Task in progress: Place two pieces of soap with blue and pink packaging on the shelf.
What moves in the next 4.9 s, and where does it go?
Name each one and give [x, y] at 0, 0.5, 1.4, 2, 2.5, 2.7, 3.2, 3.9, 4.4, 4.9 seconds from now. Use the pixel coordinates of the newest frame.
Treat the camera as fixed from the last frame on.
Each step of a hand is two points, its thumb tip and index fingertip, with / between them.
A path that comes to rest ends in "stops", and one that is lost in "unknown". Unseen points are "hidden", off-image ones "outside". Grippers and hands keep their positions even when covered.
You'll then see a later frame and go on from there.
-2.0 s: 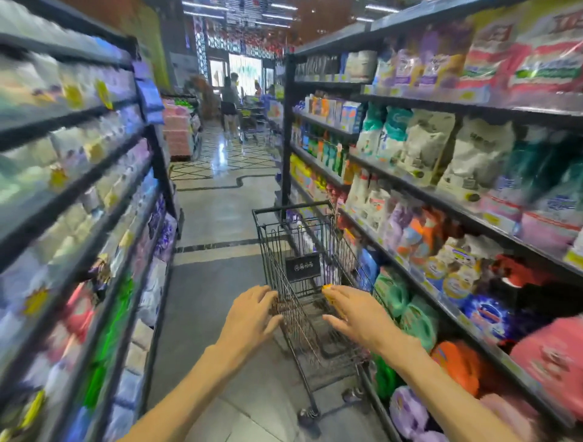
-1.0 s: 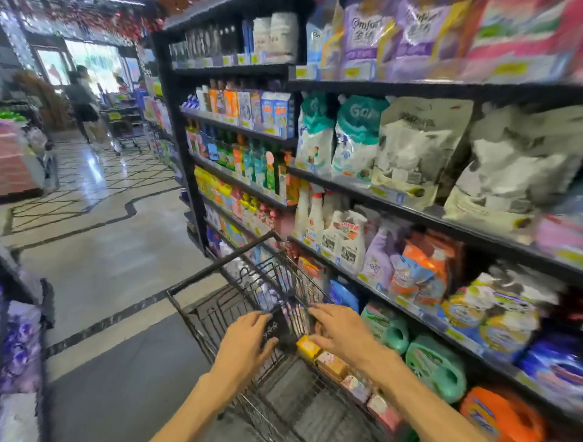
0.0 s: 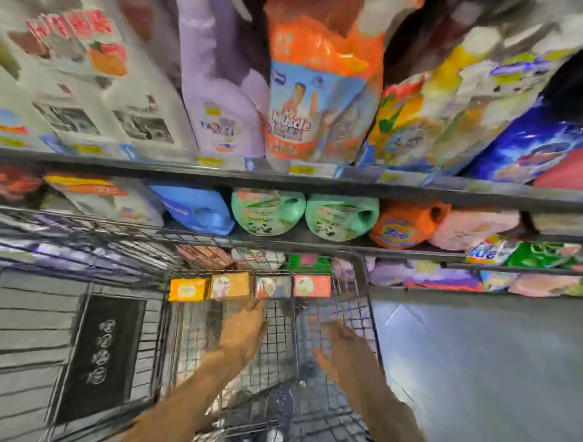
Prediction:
blue soap box: [273, 287] [273, 287] [267, 316] [249, 323] [256, 317] [316, 304] outside hidden outside outside
pink soap box: [312, 286] [312, 286] [308, 286] [300, 308] [342, 314] [432, 325] outside hidden hidden outside
left hand: [264, 322]/[264, 299] [261, 301]/[268, 281] [252, 329]/[258, 309] [245, 334]/[240, 317] [243, 332]/[236, 306] [290, 324]/[287, 286] outside unknown
right hand: [305, 347]/[317, 321] [302, 341]/[306, 323] [317, 284]/[320, 280] [306, 316]/[309, 312] [358, 334]/[370, 310] [459, 361]/[478, 328] outside unknown

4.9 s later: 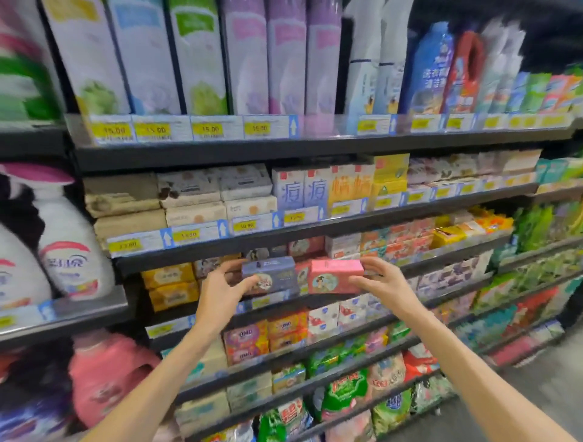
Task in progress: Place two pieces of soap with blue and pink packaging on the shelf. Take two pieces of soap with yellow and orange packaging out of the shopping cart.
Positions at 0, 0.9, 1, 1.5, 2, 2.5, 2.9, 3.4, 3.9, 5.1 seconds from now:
blue soap box: [269, 275] [266, 263] [266, 263] [267, 262] stops
pink soap box: [335, 276] [314, 254] stops
left hand: [262, 275]/[248, 262] [255, 263]/[244, 266] [254, 263]/[244, 267] [255, 264]/[246, 267] [258, 262]/[248, 266] [237, 313]/[225, 295] outside unknown
right hand: [353, 282]/[356, 267] [327, 252]/[330, 238] [327, 250]/[330, 238] [328, 255]/[326, 240] [330, 253]/[327, 239] [286, 301]/[281, 292] [181, 399]/[166, 378] unknown

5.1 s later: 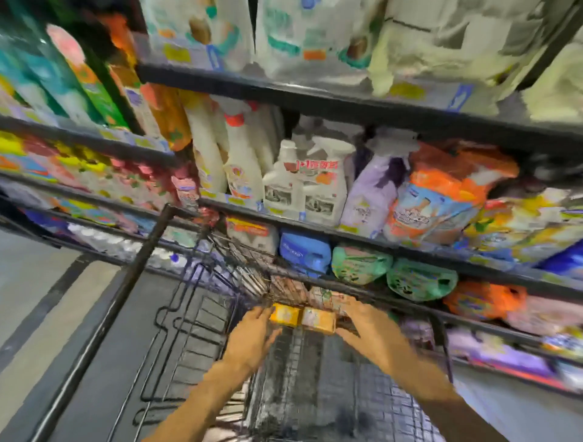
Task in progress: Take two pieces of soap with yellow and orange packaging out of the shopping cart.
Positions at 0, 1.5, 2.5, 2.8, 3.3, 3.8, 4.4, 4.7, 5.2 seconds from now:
yellow soap bar: [284, 315] [288, 323] [315, 324] [384, 335] outside hidden hidden outside outside
orange soap box: [319, 320] [317, 318] [364, 343] [464, 383] outside hidden hidden outside outside
left hand: [280, 328]/[271, 308] [282, 330]/[277, 318] [303, 329]/[303, 314] [371, 338]/[363, 315] outside unknown
right hand: [336, 335]/[335, 305] [315, 317]/[333, 316] [374, 355]/[380, 342] [485, 410]/[509, 393] outside unknown

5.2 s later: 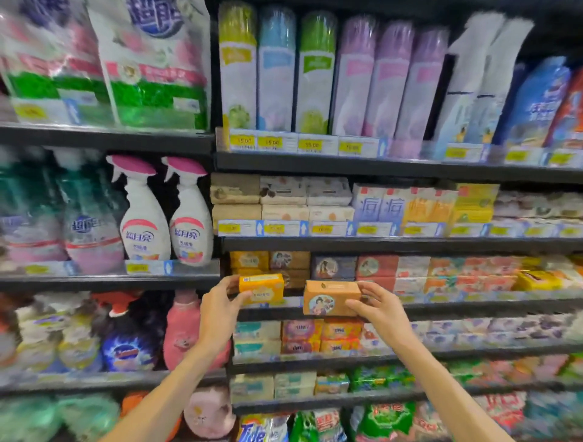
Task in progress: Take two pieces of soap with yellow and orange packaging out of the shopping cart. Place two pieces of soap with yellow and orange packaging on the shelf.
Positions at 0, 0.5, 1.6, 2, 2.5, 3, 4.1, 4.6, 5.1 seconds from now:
yellow soap bar: [261, 289] [260, 284] [247, 284] stops
orange soap box: [332, 298] [315, 291] [293, 282] stops
left hand: [251, 291]/[246, 278] [245, 286]/[245, 271] [254, 309]/[253, 289] [255, 311]/[254, 290] [256, 312]/[255, 289] [260, 312]/[257, 289] [260, 311]/[257, 289] [253, 314]/[250, 291] [135, 428]/[119, 401]
right hand: [348, 305]/[353, 287] [328, 293]/[335, 277] [303, 282]/[314, 269] [300, 279]/[309, 267] [300, 290]/[302, 282] [277, 303]/[278, 289] [288, 296]/[290, 291] [276, 303]/[273, 293] [184, 381]/[173, 365]

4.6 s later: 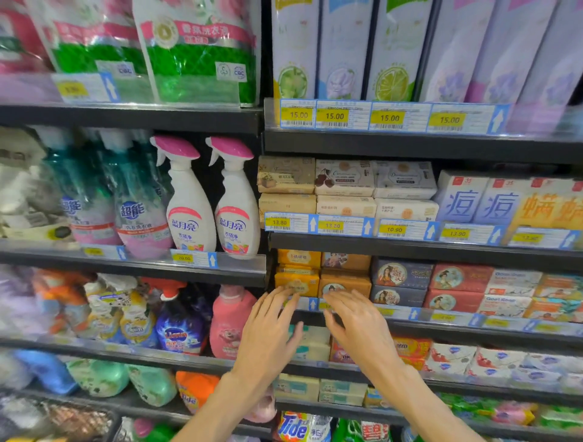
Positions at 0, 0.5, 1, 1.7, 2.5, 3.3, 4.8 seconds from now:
left hand: [300, 322]/[298, 294] [170, 437]/[157, 403] outside outside outside outside outside
right hand: [328, 312]/[325, 298] [222, 392]/[213, 369] outside outside outside outside outside

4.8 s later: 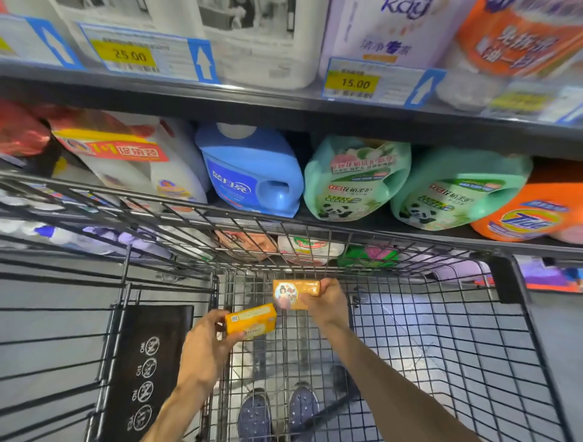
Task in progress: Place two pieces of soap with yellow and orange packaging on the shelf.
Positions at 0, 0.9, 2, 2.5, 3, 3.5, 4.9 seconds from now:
yellow soap bar: [251, 322] outside hidden hidden hidden hidden hidden
orange soap box: [297, 294] outside hidden hidden hidden hidden hidden
left hand: [245, 334]/[232, 316] outside unknown
right hand: [300, 299]/[316, 291] outside unknown

